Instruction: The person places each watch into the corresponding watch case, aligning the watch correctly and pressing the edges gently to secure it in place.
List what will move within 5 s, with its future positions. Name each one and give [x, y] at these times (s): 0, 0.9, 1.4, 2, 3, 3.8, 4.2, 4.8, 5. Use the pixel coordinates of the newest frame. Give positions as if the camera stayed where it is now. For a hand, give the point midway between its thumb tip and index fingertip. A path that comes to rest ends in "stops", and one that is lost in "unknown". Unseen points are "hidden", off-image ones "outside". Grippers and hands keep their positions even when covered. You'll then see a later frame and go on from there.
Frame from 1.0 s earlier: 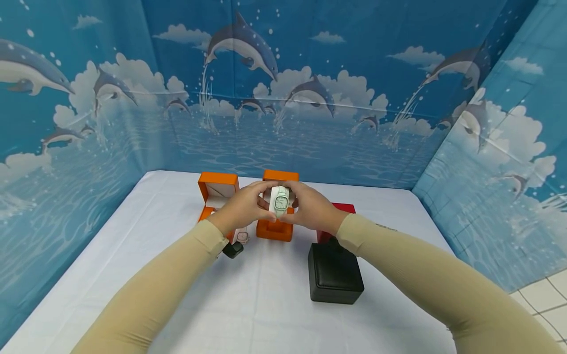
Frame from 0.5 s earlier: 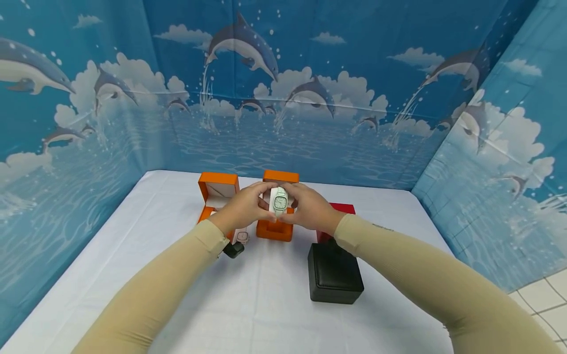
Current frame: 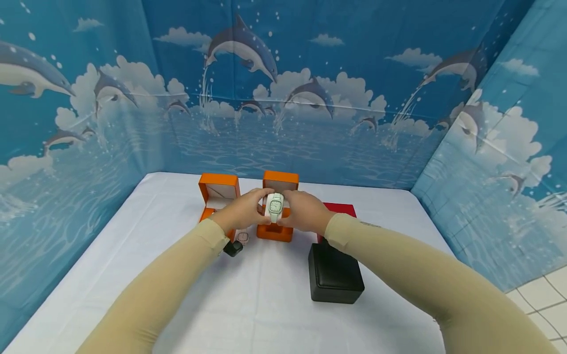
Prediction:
pale green watch on white cushion: [275, 207] [276, 214] [276, 216] [277, 217] stops
left hand: [282, 205] [284, 216] [283, 220] stops
right hand: [286, 209] [289, 221] [289, 223] [290, 225] stops

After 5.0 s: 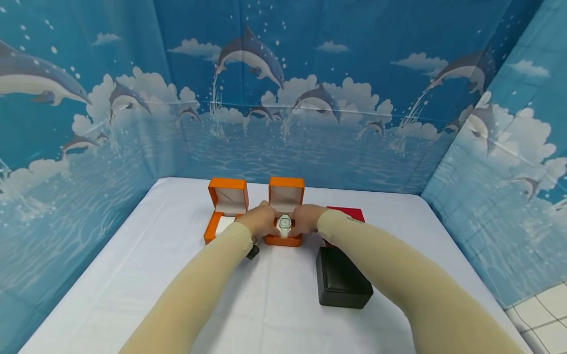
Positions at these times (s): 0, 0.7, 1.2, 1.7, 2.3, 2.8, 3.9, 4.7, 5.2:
left hand: [291, 226] [292, 227] [291, 227] [291, 226] [282, 188] [286, 176] [286, 183] stops
right hand: [297, 231] [298, 231] [298, 231] [299, 231] [311, 191] [306, 181] [307, 186] stops

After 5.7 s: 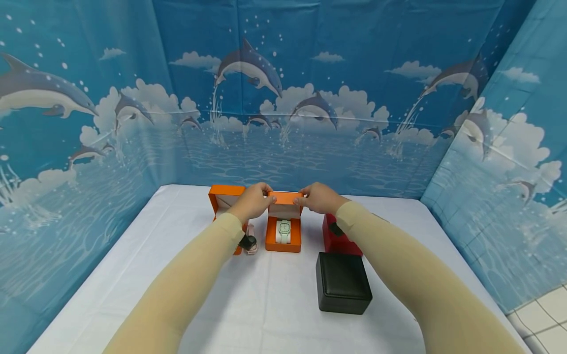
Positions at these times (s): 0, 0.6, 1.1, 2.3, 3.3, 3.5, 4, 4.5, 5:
left hand: [284, 197] [284, 198] [284, 204] [283, 211] [283, 215] [283, 217] [282, 225] [282, 228] [282, 231]
right hand: [304, 198] [303, 203] [303, 207] [304, 214] [304, 218] [304, 221] [305, 228] stops

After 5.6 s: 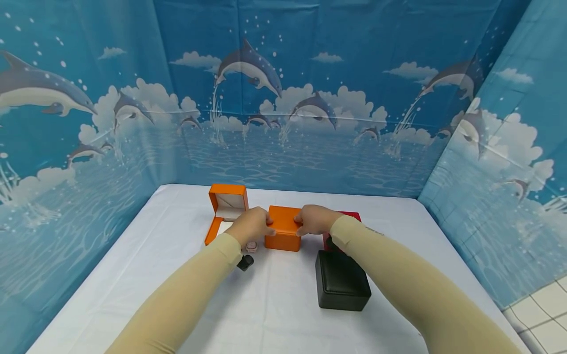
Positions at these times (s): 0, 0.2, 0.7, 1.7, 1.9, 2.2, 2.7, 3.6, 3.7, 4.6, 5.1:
orange watch box: [283, 228] [284, 229] [284, 228] [278, 215] stops
left hand: [282, 231] [282, 230] [282, 229] [234, 228] stops
right hand: [304, 227] [304, 227] [304, 227] [260, 238] [259, 243] [262, 249] [262, 248] stops

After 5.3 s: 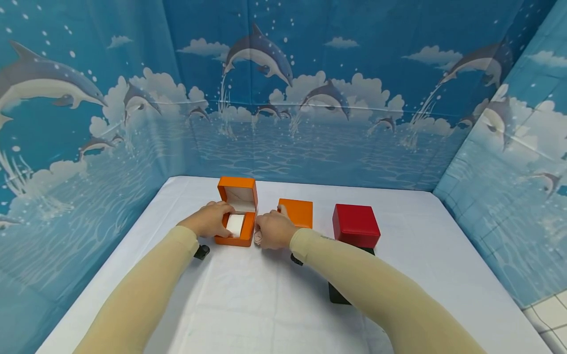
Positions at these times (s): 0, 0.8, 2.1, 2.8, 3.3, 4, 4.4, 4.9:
pink watch: [258, 238] [257, 230] [266, 216] stops
white watch cushion: [235, 224] [234, 220] [248, 213] [253, 214] stops
left hand: [244, 225] [243, 220] [256, 212] [262, 214] stops
right hand: [269, 239] [267, 233] [274, 219] stops

